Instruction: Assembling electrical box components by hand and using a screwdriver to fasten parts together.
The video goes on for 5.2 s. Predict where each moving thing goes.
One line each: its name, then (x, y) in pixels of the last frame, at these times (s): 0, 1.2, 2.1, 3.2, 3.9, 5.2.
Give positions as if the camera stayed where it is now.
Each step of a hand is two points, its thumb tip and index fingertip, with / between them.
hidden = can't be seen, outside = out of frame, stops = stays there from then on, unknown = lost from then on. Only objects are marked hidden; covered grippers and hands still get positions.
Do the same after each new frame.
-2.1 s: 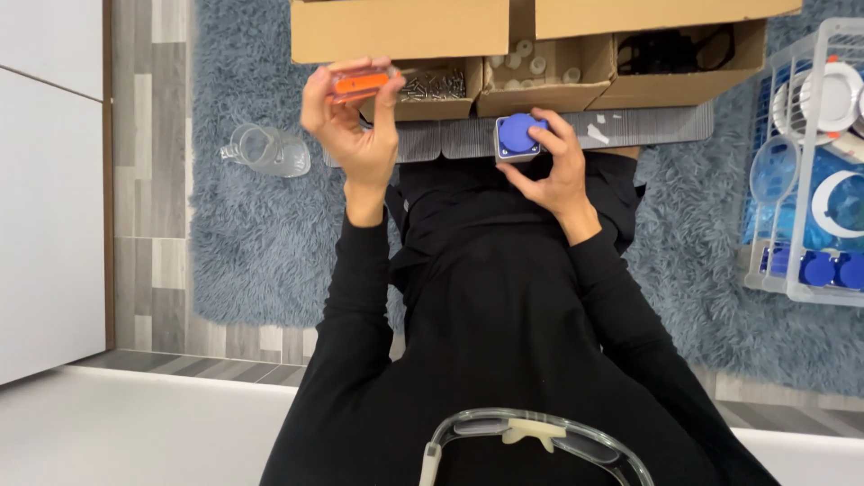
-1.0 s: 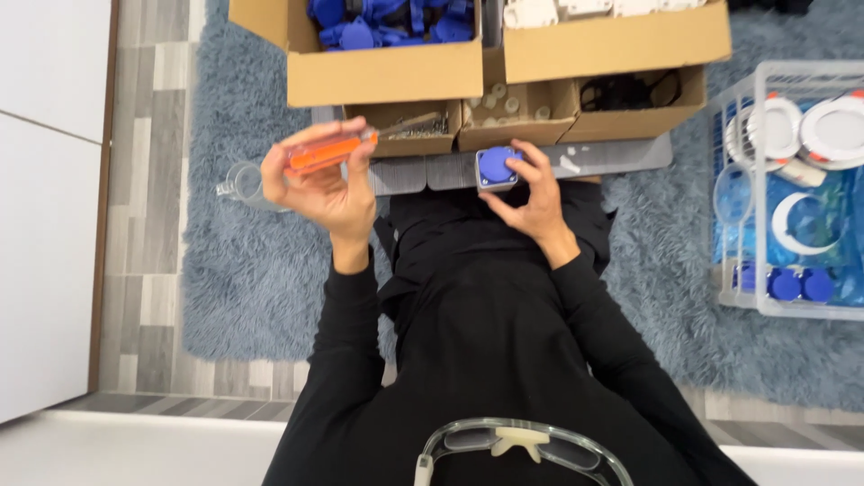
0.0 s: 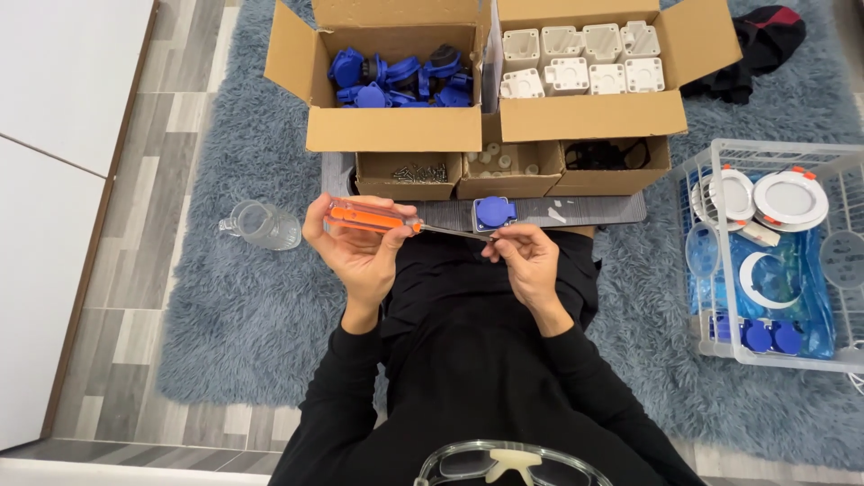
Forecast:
orange-handled screwdriver: (397, 224) (399, 183) (476, 157) (487, 150) (483, 148) (481, 143)
left hand: (405, 225)/(320, 192) (420, 191)/(349, 156) (497, 171)/(480, 116) (489, 133)/(506, 103) (500, 148)/(505, 111) (504, 153)/(501, 98)
right hand: (499, 241)/(501, 229) (471, 231)/(481, 225) (479, 228)/(491, 230) (479, 231)/(491, 232) (479, 229)/(492, 230) (556, 240)/(584, 229)

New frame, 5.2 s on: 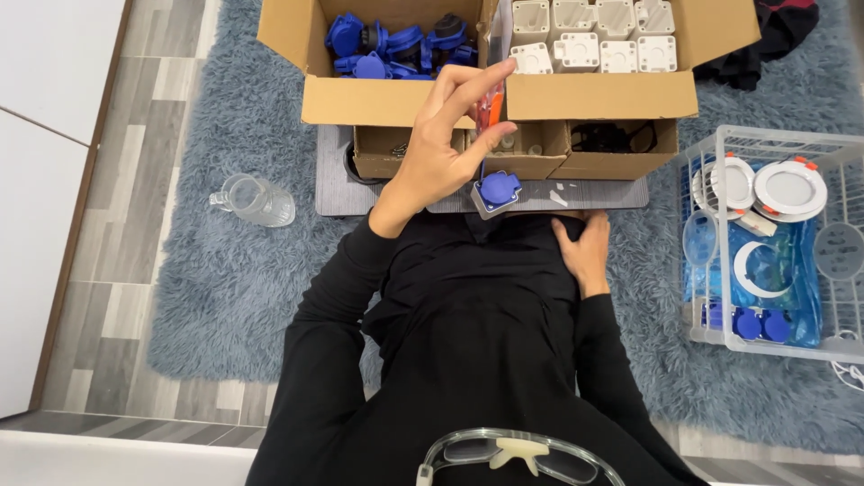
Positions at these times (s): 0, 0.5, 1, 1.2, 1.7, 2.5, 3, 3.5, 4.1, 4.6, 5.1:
orange-handled screwdriver: (487, 117) (488, 119) (489, 121) (488, 118) (490, 120) (495, 123) (491, 116) (495, 129) (490, 130) (485, 133) (489, 138)
left hand: (511, 129)/(511, 68) (514, 130)/(515, 70) (515, 132)/(514, 71) (515, 131)/(513, 70) (515, 132)/(514, 72) (512, 128)/(507, 79) (501, 123)/(507, 74) (498, 123)/(514, 82) (510, 139)/(515, 90) (506, 144)/(505, 91) (513, 155)/(509, 92)
right hand: (554, 223)/(582, 212) (552, 233)/(582, 224) (556, 235)/(580, 235) (562, 247)/(578, 246) (584, 234)/(594, 221) (474, 199)/(486, 177) stops

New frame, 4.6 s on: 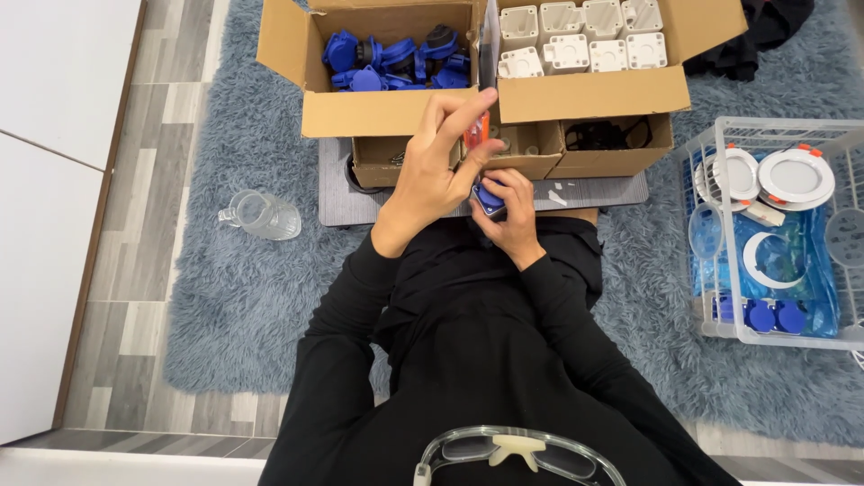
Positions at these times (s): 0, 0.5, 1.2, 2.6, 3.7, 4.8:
orange-handled screwdriver: (475, 136) (479, 140) (462, 160) (476, 262) hidden hidden
white electrical box with blue cap: (490, 200) (489, 199) (487, 200) (510, 235) (491, 246) (494, 257)
left hand: (497, 145)/(491, 94) (503, 157)/(495, 95) (479, 176)/(468, 134) (475, 277)/(480, 245) (483, 263)/(483, 220) (494, 278)/(491, 238)
right hand: (473, 201)/(485, 181) (470, 198)/(484, 180) (469, 199)/(482, 177) (497, 245)/(512, 235) (492, 269)/(498, 233) (506, 259)/(501, 225)

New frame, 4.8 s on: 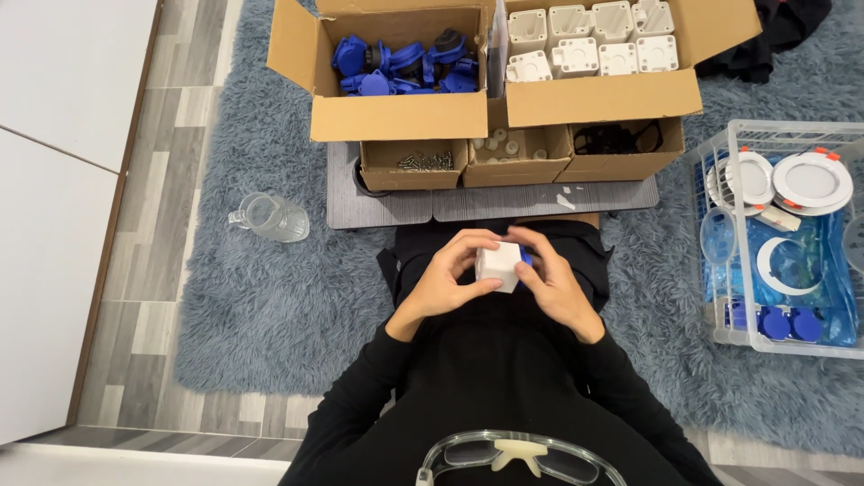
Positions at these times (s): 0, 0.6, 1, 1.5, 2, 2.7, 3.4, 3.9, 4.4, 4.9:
left hand: (502, 285)/(500, 245) (498, 278)/(498, 234) (499, 280)/(498, 234) (503, 295)/(495, 233) (495, 278)/(493, 242) (493, 289)/(488, 223) (506, 293)/(501, 247) (496, 279)/(490, 234) (501, 285)/(497, 237) (498, 278)/(493, 230)
right hand: (514, 266)/(510, 232) (505, 279)/(515, 236) (510, 272)/(512, 237) (513, 269)/(516, 232) (503, 286)/(509, 231) (500, 291)/(505, 245) (510, 269)/(512, 233) (502, 287)/(510, 235) (506, 284)/(507, 242) (507, 277)/(512, 234)

